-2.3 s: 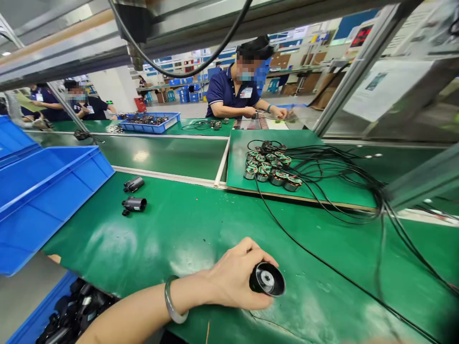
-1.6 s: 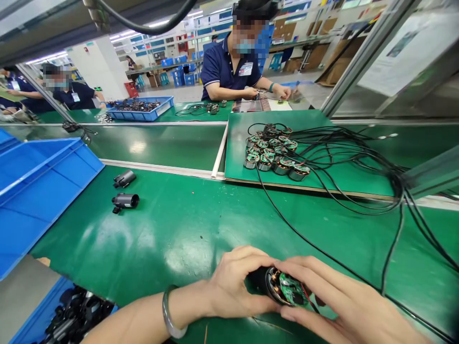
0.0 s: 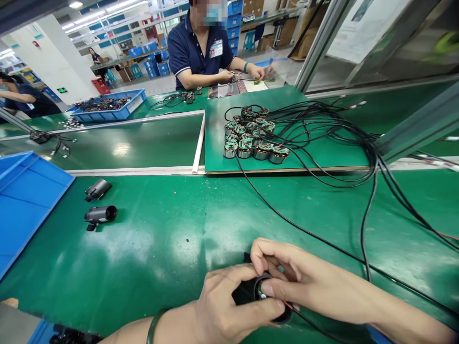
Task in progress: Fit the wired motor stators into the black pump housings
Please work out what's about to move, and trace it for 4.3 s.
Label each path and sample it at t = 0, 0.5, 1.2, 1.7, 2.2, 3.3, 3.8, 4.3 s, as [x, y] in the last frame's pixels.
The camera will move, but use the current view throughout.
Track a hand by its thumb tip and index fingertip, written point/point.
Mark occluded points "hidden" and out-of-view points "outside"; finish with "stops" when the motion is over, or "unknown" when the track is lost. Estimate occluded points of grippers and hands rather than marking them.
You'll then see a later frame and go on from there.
black pump housing: [254, 291] [251, 285] [250, 287] [252, 291] [252, 285] [253, 293] [256, 299] [258, 305]
wired motor stator: [265, 289] [261, 283] [258, 285] [262, 289] [261, 286] [263, 293] [266, 300] [270, 308]
left hand: [286, 316]/[280, 295] [275, 308]/[277, 296] [268, 305]/[268, 302] [275, 302]/[268, 279] [268, 299]/[269, 305] [270, 292]/[259, 282] unknown
right hand: [259, 283]/[266, 276] [255, 272]/[242, 262] [258, 278]/[238, 255] [258, 277]/[236, 259] [258, 273]/[234, 261] [260, 284]/[236, 262] unknown

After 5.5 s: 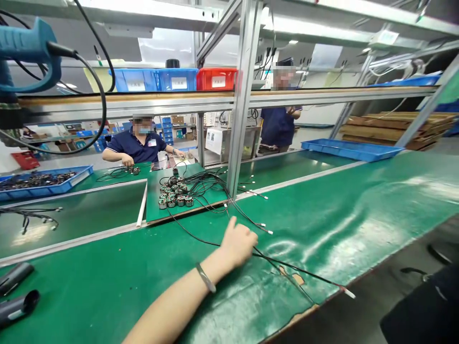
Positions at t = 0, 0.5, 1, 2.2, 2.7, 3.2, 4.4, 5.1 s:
black pump housing: [16, 310] [16, 310] [16, 310] [152, 284] [177, 281] [176, 285] [181, 291] [180, 293]
wired motor stator: [162, 203] [162, 203] [162, 203] [187, 278] [187, 275] [186, 271] [185, 285] [182, 283]

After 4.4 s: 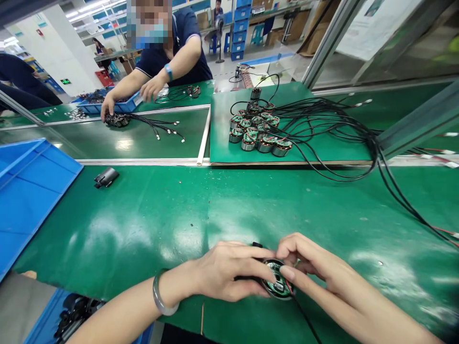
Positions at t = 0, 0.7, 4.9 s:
black pump housing: [105, 178] [105, 178] [242, 241]
wired motor stator: [278, 279] [270, 273] hidden
wired motor stator: [281, 147] [281, 147] [292, 262]
left hand: [274, 300]/[273, 281] [281, 294]/[286, 286] [254, 263]/[245, 232]
right hand: [280, 264]/[279, 264] [271, 257]/[272, 265] [286, 274]/[302, 265]

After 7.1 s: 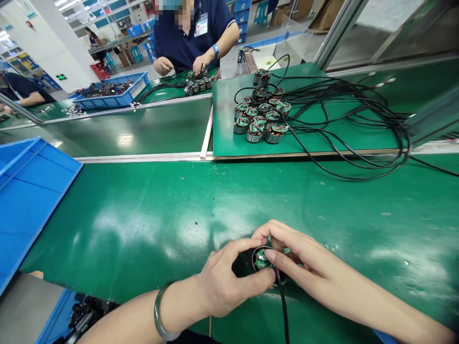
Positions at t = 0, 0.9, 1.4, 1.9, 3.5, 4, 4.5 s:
left hand: [269, 279]/[269, 256] [272, 282]/[276, 272] [270, 278]/[274, 275] [262, 272]/[267, 277] [79, 293]/[57, 281] [105, 317]/[96, 313] [122, 316]/[103, 300]

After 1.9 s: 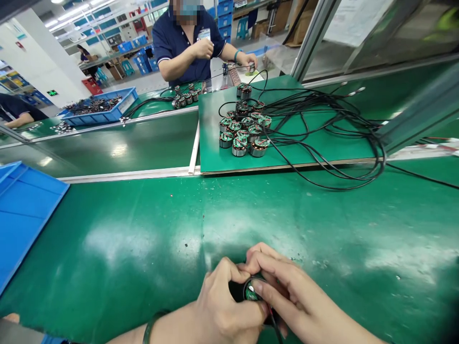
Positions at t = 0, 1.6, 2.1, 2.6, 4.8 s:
left hand: [255, 299]/[259, 306] [55, 342]/[29, 331] outside outside/[94, 334] unknown

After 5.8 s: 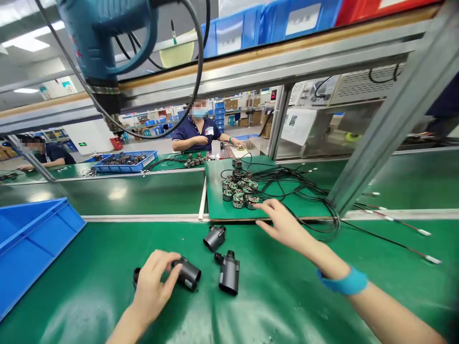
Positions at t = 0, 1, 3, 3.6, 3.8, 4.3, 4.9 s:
wired motor stator: [252, 202] outside [275, 302] [273, 315] [272, 316] [278, 325] [275, 322]
black pump housing: [229, 273] [229, 269] [251, 302] [253, 307] [255, 308] [258, 314] [255, 310]
left hand: [178, 267]/[181, 257] [233, 287]/[226, 253] [275, 332]/[263, 284] [277, 340]/[266, 292] outside/[267, 294] outside/[267, 297] outside/[268, 299]
right hand: [254, 222]/[251, 210] outside [277, 312]/[265, 281] [272, 328]/[261, 294] [274, 337]/[261, 293] [270, 335]/[259, 302] [278, 342]/[262, 299]

